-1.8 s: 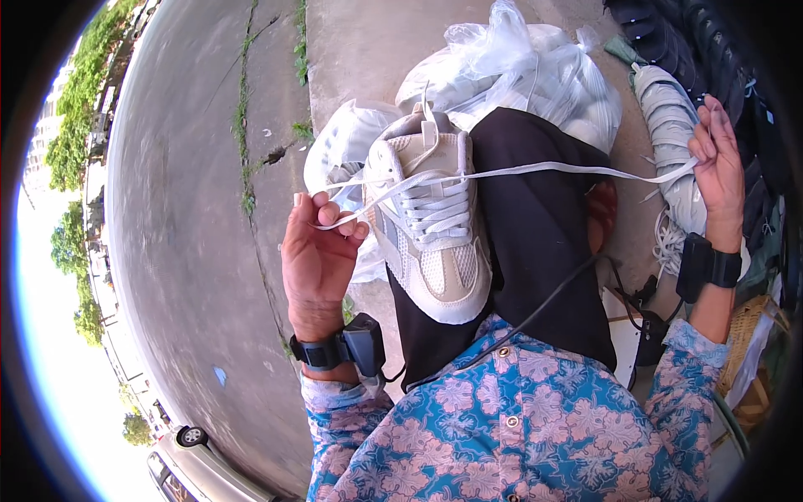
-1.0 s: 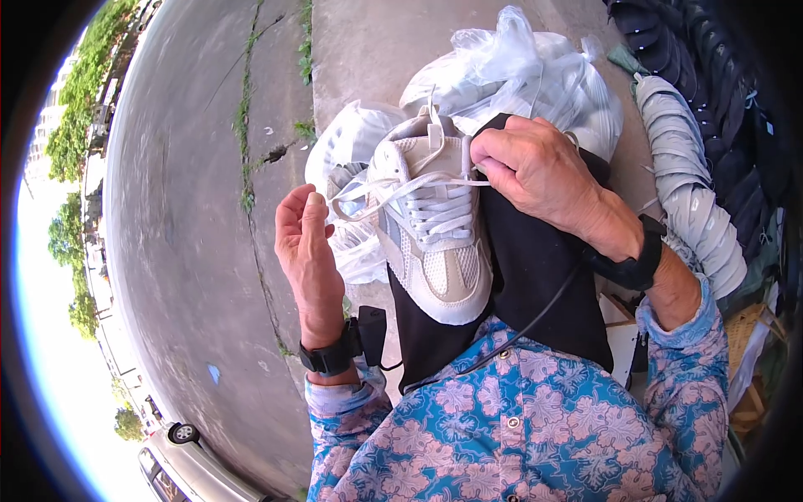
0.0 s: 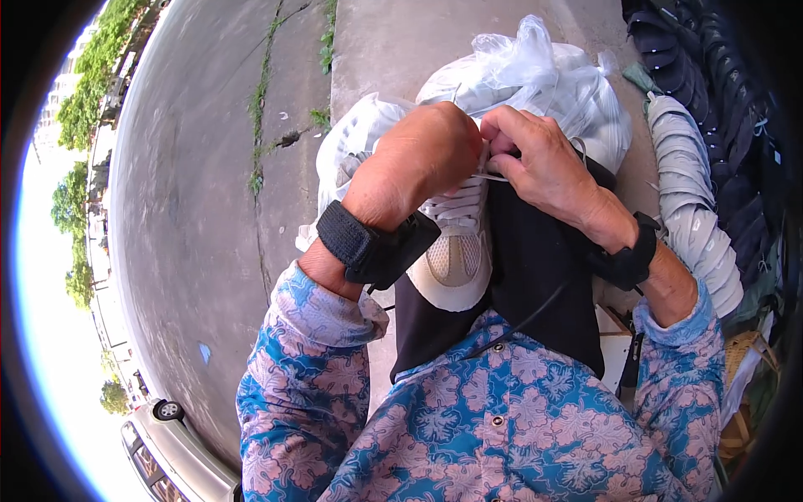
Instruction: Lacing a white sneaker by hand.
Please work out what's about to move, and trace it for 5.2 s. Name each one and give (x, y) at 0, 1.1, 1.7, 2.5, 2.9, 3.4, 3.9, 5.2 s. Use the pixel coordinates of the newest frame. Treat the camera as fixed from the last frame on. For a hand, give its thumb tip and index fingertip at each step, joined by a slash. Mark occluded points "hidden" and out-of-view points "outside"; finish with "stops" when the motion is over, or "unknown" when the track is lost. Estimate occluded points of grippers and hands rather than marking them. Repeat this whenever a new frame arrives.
white and beige sneaker: (449, 228) (439, 223) (445, 220) (447, 208) (446, 211) (436, 211) (438, 209) (447, 206)
white shoelace: (460, 196) (450, 181) (461, 171) (447, 172) (441, 177) (441, 167) stops
left hand: (466, 155)/(470, 155) (415, 102)/(398, 97) (420, 167)/(406, 186) (425, 104)/(422, 128) (441, 109)/(430, 127) (384, 99)/(386, 116) (294, 146)/(306, 102) (253, 165)/(278, 170)
right hand: (495, 156)/(489, 136) (470, 92)/(467, 98) (468, 22)/(469, 16) (477, 130)/(475, 128) (462, 152)/(459, 141) (499, 166)/(499, 157) (610, 134)/(609, 132) (508, 145)/(510, 139)

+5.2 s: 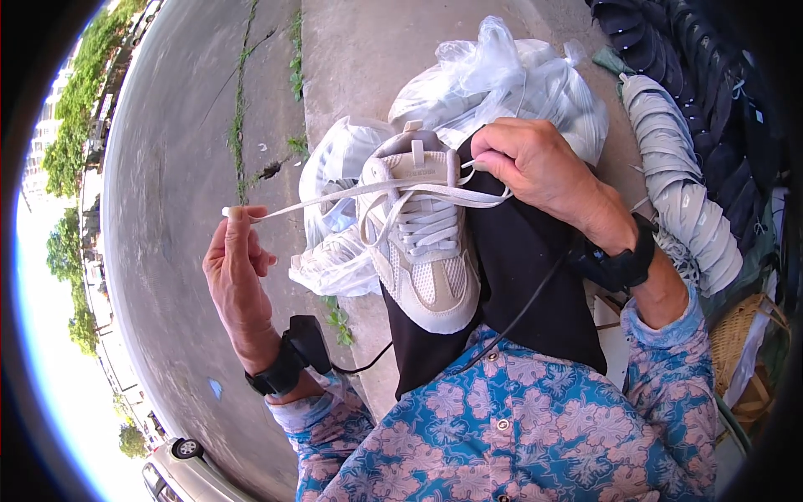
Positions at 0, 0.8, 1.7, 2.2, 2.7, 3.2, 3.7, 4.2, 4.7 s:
white and beige sneaker: (423, 232) (407, 237) (405, 241) (406, 245) (420, 238) (413, 238) (421, 232) (438, 252) (438, 251)
white shoelace: (414, 188) (415, 194) (422, 190) (418, 201) (414, 203) (429, 186) (423, 192) (456, 202) (455, 204)
left hand: (232, 211)/(258, 211) (360, 161)/(378, 173) (377, 186)/(379, 200) (386, 184)/(391, 204) (378, 182)/(384, 202) (363, 164)/(377, 170) (337, 175)/(350, 177) (435, 168)/(443, 159) (445, 174)/(450, 170)
right hand: (480, 157)/(481, 151) (470, 171)/(476, 168) (451, 147)/(437, 136) (404, 173)/(401, 171) (404, 178)/(399, 173) (498, 111)/(500, 111) (476, 138)/(481, 139) (472, 162)/(475, 161) (471, 166)/(471, 161)

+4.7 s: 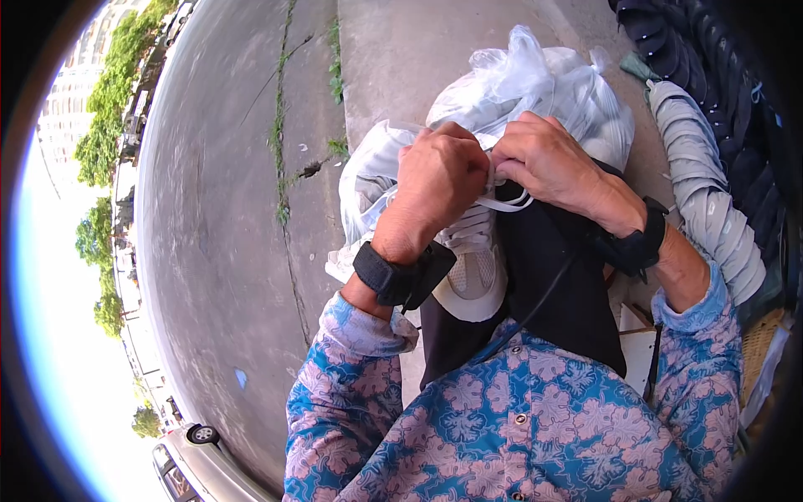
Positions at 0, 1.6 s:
white and beige sneaker: (468, 243) (453, 228)
white shoelace: (486, 203) (451, 186)
left hand: (477, 175)/(482, 172) (397, 149)/(382, 152)
right hand: (501, 168)/(501, 163) (517, 195)/(526, 192)

